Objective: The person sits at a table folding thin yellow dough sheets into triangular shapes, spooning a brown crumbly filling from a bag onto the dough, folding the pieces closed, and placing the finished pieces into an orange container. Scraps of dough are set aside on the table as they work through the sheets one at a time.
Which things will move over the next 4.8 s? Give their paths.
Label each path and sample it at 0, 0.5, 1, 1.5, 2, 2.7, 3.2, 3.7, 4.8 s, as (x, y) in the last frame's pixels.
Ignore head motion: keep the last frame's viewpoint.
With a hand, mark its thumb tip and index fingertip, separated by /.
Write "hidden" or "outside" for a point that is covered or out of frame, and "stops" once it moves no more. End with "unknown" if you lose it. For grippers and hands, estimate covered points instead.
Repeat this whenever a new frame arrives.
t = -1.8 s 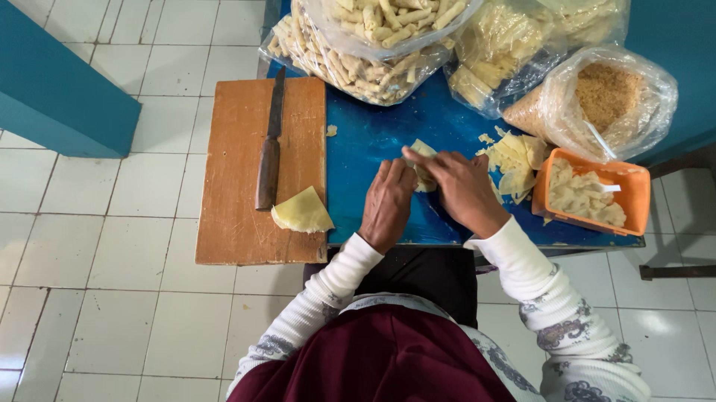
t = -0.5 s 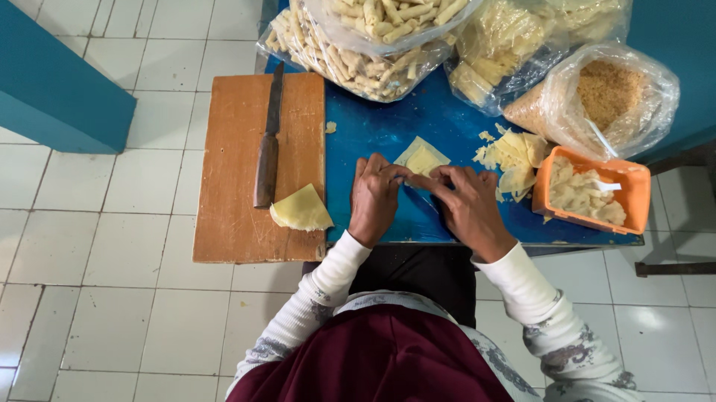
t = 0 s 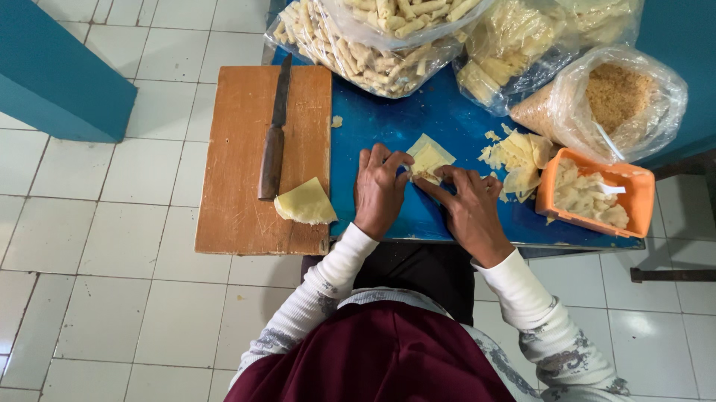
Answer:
left hand: (405, 174)/(407, 161) (409, 175)/(404, 172) (404, 172)/(404, 171) (402, 171)/(402, 171) (404, 175)/(415, 168) (413, 183)/(417, 171) (415, 184)/(420, 169) (423, 188)/(417, 174) (412, 169)/(415, 171)
right hand: (449, 198)/(416, 179) (453, 198)/(425, 181) (425, 178)/(429, 171) (422, 174)/(429, 171) (431, 175)/(436, 170) (464, 173)/(463, 167) (446, 174)/(446, 170) (446, 181)/(441, 176) (437, 179)/(438, 172)

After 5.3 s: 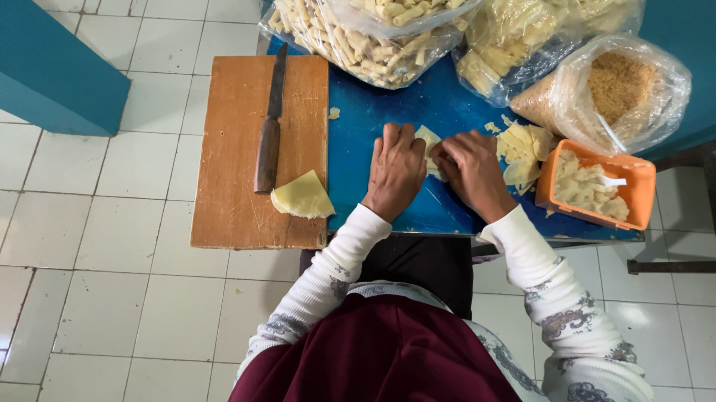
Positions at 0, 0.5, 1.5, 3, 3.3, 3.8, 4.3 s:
white plastic spoon: (612, 134) (612, 134) (612, 134) (612, 134) (612, 134) (624, 105) (636, 98)
left hand: (422, 156)/(417, 156) (423, 162)/(419, 162) (421, 156)/(419, 152) (410, 187)/(423, 166) stops
right hand: (434, 158)/(435, 154) (429, 163)/(432, 158) (429, 160)/(435, 155) outside (649, 91)/(641, 90) (644, 132)/(645, 127) (659, 118)/(656, 114)

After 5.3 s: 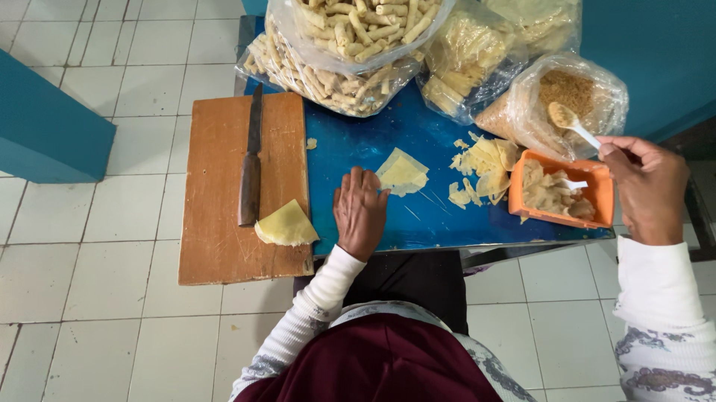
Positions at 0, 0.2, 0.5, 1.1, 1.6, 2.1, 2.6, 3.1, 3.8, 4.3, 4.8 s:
white plastic spoon: (576, 126) (512, 148) (426, 174) (420, 176) (592, 111) (570, 123) stops
left hand: (388, 192)/(374, 187) (388, 194)/(375, 188) (388, 190)/(376, 185) (383, 185)/(376, 179) (384, 182)/(385, 183) (388, 184)/(389, 172) (389, 181)/(392, 167) (387, 179)/(390, 167) (387, 181)/(390, 168) (388, 180)/(390, 168) (404, 190)/(397, 165)
right hand: (600, 147)/(598, 139) (535, 160)/(527, 152) (455, 177)/(449, 171) (449, 175)/(444, 170) (617, 146)/(608, 137) (429, 178)/(434, 172) (424, 175)/(426, 171) (421, 175)/(426, 168) (433, 172)/(430, 165) (425, 176)/(431, 171) (422, 186)/(419, 177)

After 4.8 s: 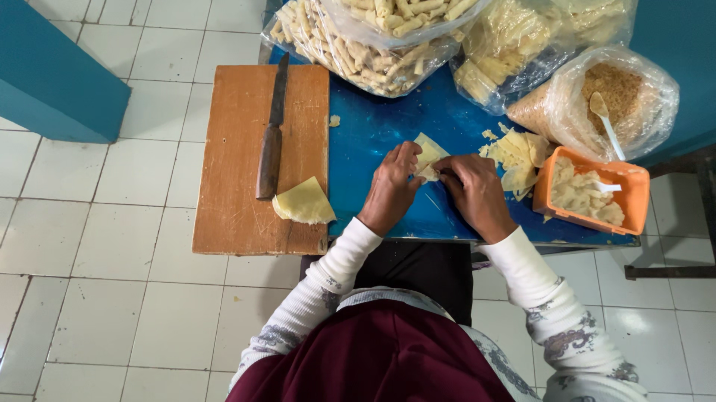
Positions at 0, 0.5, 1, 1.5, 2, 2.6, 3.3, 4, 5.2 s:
thin yellow dough sheet: (428, 160) (427, 154) (427, 150) (425, 149) (425, 149) (426, 151) (422, 151) (421, 138) hidden
left hand: (423, 178)/(419, 152) (419, 163)/(420, 161) (417, 162)/(417, 161) (414, 154)/(413, 157) (416, 150)/(414, 154) (423, 160)/(417, 156) (407, 158)/(408, 153) (413, 186)/(419, 165) (424, 147)/(423, 145)
right hand: (442, 176)/(440, 166) (438, 159)/(440, 155) (433, 168)/(431, 161) (431, 168)/(432, 159) (427, 165)/(432, 155) (429, 159)/(432, 154) (428, 159)/(428, 154) (453, 145)/(424, 117) (626, 117)/(620, 113)

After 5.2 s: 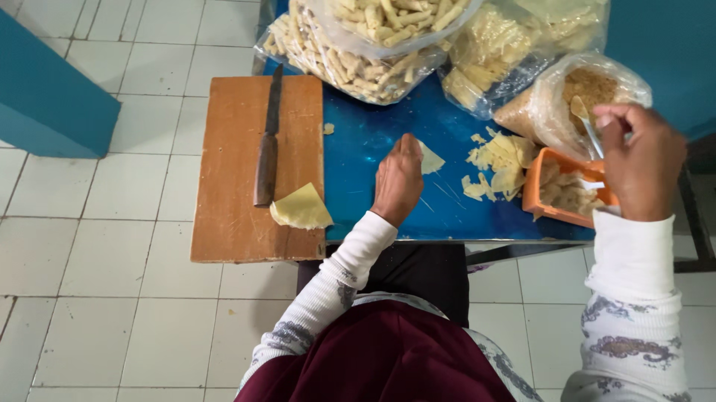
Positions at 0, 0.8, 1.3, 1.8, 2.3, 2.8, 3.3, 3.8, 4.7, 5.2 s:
white plastic spoon: (588, 126) (602, 123) (592, 133) (469, 178) (429, 203) (432, 202) (515, 173) (582, 131) stops
thin yellow dough sheet: (428, 160) (420, 200) (418, 201) stops
left hand: (416, 152)/(415, 151) (400, 199)/(396, 187) (395, 204)/(393, 191) (391, 209)/(387, 197) (398, 206)/(393, 195) (400, 205)/(393, 194) (402, 209)/(397, 194) (405, 220)/(402, 198) (409, 222)/(404, 197) (411, 223)/(405, 196)
right hand: (606, 118)/(600, 115) (621, 149)/(616, 144) (609, 146)/(606, 137) (499, 191)/(487, 183) (455, 206)/(448, 200) (455, 203)/(449, 197) (538, 183)/(531, 173) (523, 166)/(520, 168) (435, 211)/(441, 202) (434, 209)/(431, 194)

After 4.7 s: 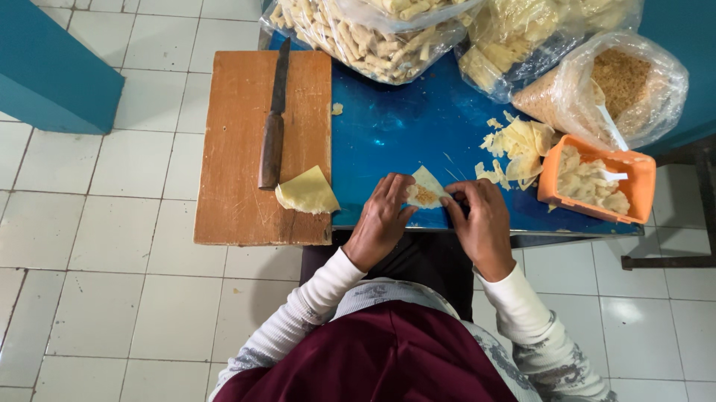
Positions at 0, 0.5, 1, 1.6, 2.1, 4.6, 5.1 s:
thin yellow dough sheet: (425, 190) (422, 190) (421, 186) (421, 182) (422, 180) outside hidden
left hand: (417, 209)/(413, 183) (419, 210)/(414, 182) (421, 213)/(416, 188) (407, 184)/(411, 183) (410, 181)/(410, 180) unknown
right hand: (444, 198)/(451, 189) (444, 197)/(441, 180) (434, 196)/(432, 190) (430, 195)/(422, 183) (423, 194)/(425, 187) outside (318, 176)/(307, 148)

